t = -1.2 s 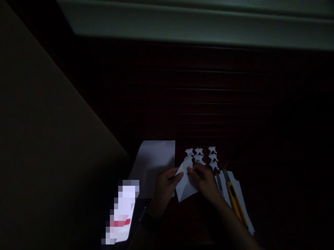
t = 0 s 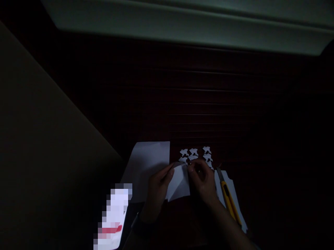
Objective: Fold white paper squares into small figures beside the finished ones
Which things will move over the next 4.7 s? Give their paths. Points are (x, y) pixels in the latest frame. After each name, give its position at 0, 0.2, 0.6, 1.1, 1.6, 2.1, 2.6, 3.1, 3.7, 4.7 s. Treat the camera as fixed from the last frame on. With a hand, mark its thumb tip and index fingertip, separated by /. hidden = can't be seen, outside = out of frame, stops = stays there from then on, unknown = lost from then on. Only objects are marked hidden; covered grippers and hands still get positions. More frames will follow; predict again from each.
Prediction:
white origami paper square: (178, 182) (179, 183) (180, 190) (179, 192) (179, 191) (181, 188) (181, 187) (182, 187) (184, 185) (182, 189)
left hand: (174, 171)/(175, 163) (177, 172)/(179, 163) (179, 178)/(182, 167) (178, 181)/(182, 172) (178, 177)/(181, 171) (179, 175)/(180, 167) (178, 176)/(179, 167) (177, 176)/(180, 172) (178, 177)/(177, 175) (178, 175)/(181, 175)
right hand: (191, 169)/(190, 165) (194, 164)/(188, 163) (188, 175)/(185, 168) (187, 176)/(184, 172) (185, 176)/(183, 171) (186, 173)/(186, 164) (183, 178)/(184, 174) (184, 175)/(184, 173) (184, 174)/(184, 168) (183, 178)/(183, 176)

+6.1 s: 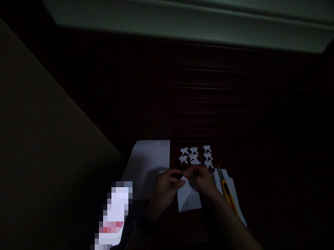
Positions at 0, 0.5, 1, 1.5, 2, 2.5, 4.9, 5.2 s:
white origami paper square: (188, 194) (187, 200) (189, 212) outside (189, 218) (192, 196) (187, 168) (189, 171)
left hand: (185, 180)/(183, 173) (189, 188)/(186, 174) (190, 199)/(188, 193) (200, 245)/(195, 234) (181, 230)/(180, 206) (189, 199)/(184, 181) (183, 170)/(183, 168) (184, 170)/(184, 167)
right hand: (185, 172)/(186, 175) (184, 177)/(184, 179) (188, 189)/(187, 189) (198, 224)/(196, 224) (203, 224)/(201, 218) (206, 192)/(203, 189) unknown

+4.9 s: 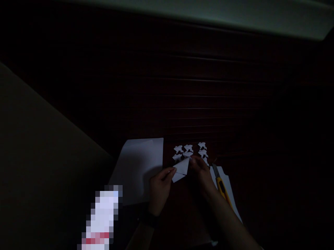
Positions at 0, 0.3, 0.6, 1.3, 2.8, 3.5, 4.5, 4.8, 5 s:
left hand: (176, 172)/(176, 169) (177, 172)/(177, 168) (178, 173)/(180, 171) (177, 172)/(178, 171) (179, 176)/(179, 172) (179, 176)/(178, 172) (178, 175)/(176, 168) (177, 174)/(178, 169) (179, 178)/(181, 167)

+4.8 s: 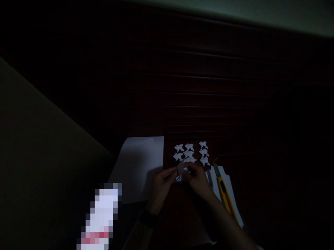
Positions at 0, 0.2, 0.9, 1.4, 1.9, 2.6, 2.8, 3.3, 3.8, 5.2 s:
white origami paper square: (181, 171) (182, 170) (182, 169) (182, 174) (185, 177) (178, 177) (177, 177) (177, 180) (178, 182) (180, 179)
left hand: (178, 173)/(178, 168) (180, 177)/(181, 166) (180, 173)/(180, 164) (178, 172)/(179, 166) (179, 175)/(180, 168) (175, 172)/(178, 165) (174, 172)/(179, 168) (176, 177)/(179, 170) (176, 181)/(179, 174) (174, 173)/(176, 166)
right hand: (185, 171)/(182, 168) (186, 168)/(185, 165) (186, 169)/(187, 167) (184, 171)/(189, 161) (186, 173)/(186, 162) (188, 170)/(184, 162) (188, 168)/(183, 163) (184, 174)/(181, 166) (185, 173)/(182, 169) (183, 173)/(184, 169)

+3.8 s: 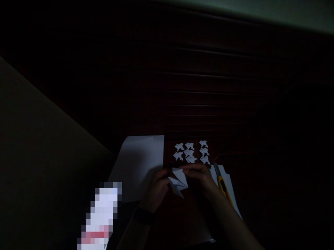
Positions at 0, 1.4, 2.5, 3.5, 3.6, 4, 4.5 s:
white origami paper square: (178, 181) (181, 178) (180, 180) (181, 173) stops
left hand: (177, 180)/(180, 173) (175, 172)/(177, 165) (176, 175)/(179, 168) (179, 174)/(178, 163) (179, 174)/(179, 164) (178, 174)/(180, 170) (177, 172)/(179, 167)
right hand: (186, 172)/(182, 167) (184, 172)/(184, 168) (184, 177)/(185, 174) (183, 169)/(183, 167) (185, 168)/(183, 167) (186, 169)/(184, 168) (183, 171)/(180, 168)

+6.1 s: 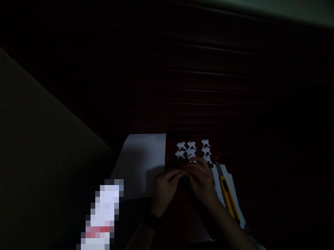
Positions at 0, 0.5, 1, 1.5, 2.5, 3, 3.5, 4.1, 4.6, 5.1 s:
white origami paper square: (184, 173) (184, 176) (182, 177) (183, 178) (183, 177) (179, 177) (181, 181) (183, 184) (181, 193) (178, 195)
left hand: (182, 174)/(185, 171) (180, 172)/(181, 171) (180, 171)/(181, 166) (181, 173)/(183, 174) (183, 178)/(183, 174) (175, 174)/(176, 173) (178, 182)/(180, 181) (180, 182)/(182, 182) (181, 180)/(181, 183) (181, 180)/(179, 175)
right hand: (188, 172)/(182, 171) (187, 170)/(187, 168) (187, 169)/(186, 169) (186, 170)/(185, 168) (186, 169)/(186, 172) (180, 179)/(180, 171) (185, 182)/(184, 177) (187, 178)/(187, 188) (185, 186)/(186, 193) (181, 189)/(183, 192)

